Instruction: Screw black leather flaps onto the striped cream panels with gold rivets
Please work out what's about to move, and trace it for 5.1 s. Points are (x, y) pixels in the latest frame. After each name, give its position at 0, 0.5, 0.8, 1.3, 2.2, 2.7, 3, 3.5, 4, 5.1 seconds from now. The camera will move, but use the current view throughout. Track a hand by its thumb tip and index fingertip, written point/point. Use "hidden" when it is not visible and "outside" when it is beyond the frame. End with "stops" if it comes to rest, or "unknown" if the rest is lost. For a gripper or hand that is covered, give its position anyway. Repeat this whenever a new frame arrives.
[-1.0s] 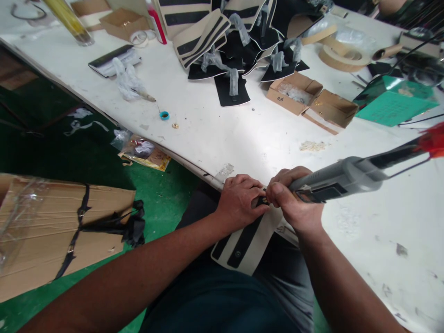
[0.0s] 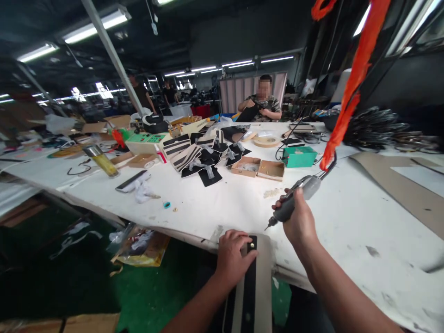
striped cream panel with black back and wrapped handle: (250, 282) (252, 286) (254, 282) (245, 264) (251, 277) (252, 281) (250, 286) (253, 281) (255, 288) (269, 265)
left hand: (260, 251)/(260, 243) (256, 248)/(252, 245) (260, 248)/(253, 248) (243, 253)/(246, 247) (247, 245)/(256, 243) (249, 245)/(260, 247) (251, 246)/(257, 263) (250, 236)/(258, 239) (253, 240)/(261, 250) (267, 262)/(272, 265)
right hand: (302, 187)/(293, 192) (308, 221)/(313, 217) (275, 299)/(275, 291) (246, 309)/(234, 289) (259, 255)/(260, 251) (265, 254)/(259, 245) (267, 256)/(258, 252) (263, 249)/(262, 243) (265, 250)/(262, 243) (294, 217)/(291, 213)

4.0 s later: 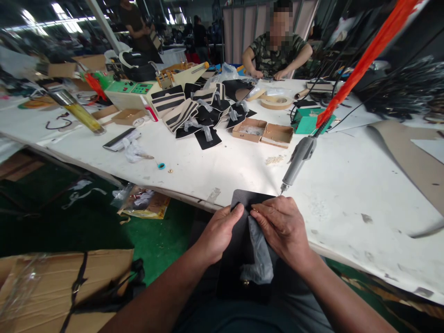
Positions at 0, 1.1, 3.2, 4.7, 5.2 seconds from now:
striped cream panel with black back and wrapped handle: (247, 245) (262, 225) hidden hidden hidden
left hand: (250, 202)/(256, 212) (262, 223)/(266, 225) (279, 206)/(271, 212) (237, 191)/(245, 193) (208, 186)/(221, 189)
right hand: (261, 213)/(259, 206) (297, 182)/(293, 179) outside unknown

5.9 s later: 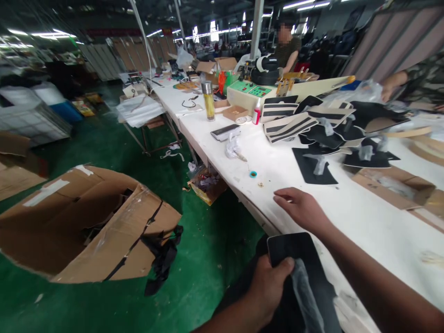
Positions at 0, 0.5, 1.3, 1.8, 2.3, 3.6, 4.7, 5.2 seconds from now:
striped cream panel with black back and wrapped handle: (303, 291) (272, 283) outside outside outside outside outside outside
small gold metal fitting: (260, 184) (253, 188) (412, 322) outside outside outside hidden hidden
left hand: (293, 254)/(294, 253) (270, 240)/(270, 240) outside/(394, 331) unknown
right hand: (275, 196)/(275, 194) (263, 187)/(261, 186) outside unknown

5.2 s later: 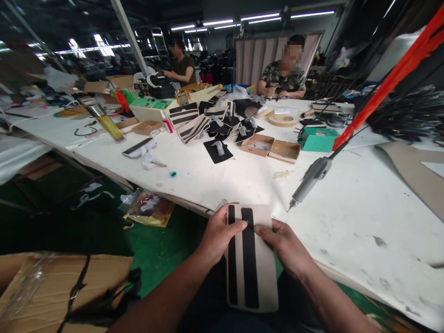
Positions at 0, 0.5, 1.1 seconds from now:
left hand: (253, 221)/(246, 207) (258, 220)/(253, 206) (256, 218)/(254, 202)
right hand: (260, 224)/(254, 225) (263, 218)/(267, 227) (264, 219)/(267, 222)

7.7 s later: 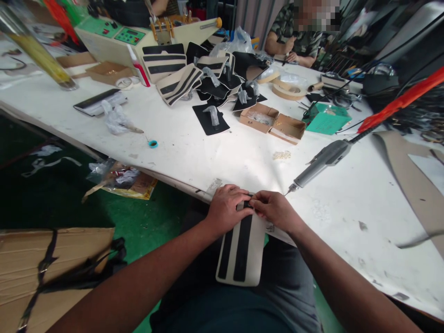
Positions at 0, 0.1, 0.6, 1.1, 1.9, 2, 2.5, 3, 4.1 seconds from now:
grey hanging electric screwdriver: (321, 163) (321, 163) (318, 162) (310, 175) (294, 171) (293, 171) (287, 174) (287, 172) hidden
striped cream panel with black back and wrapped handle: (241, 242) (242, 242) (241, 238) (243, 241) (244, 243) (244, 243) (243, 244) (243, 242) (243, 232)
right hand: (256, 200)/(260, 206) (258, 199)/(260, 205) (326, 156)/(323, 160) (283, 171)/(288, 175) (265, 171)/(272, 179) (262, 174)/(269, 180) (255, 184)/(263, 186) (255, 182)/(263, 186) unknown

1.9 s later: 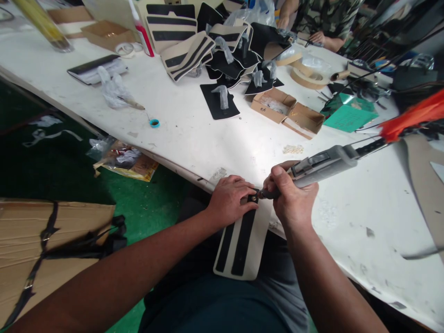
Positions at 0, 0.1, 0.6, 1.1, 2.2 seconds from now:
grey hanging electric screwdriver: (316, 168) (314, 168) (308, 172) (306, 169) hidden
striped cream panel with black back and wrapped handle: (243, 237) (243, 237) (242, 238) (242, 236) (242, 226)
left hand: (263, 205)/(262, 193) (263, 204)/(263, 193) (264, 203)/(263, 192) (263, 202)/(262, 192) (254, 200)/(259, 193)
right hand: (279, 165)/(283, 174) (275, 167)/(279, 175) (266, 178)/(273, 182) (265, 176)/(273, 181) unknown

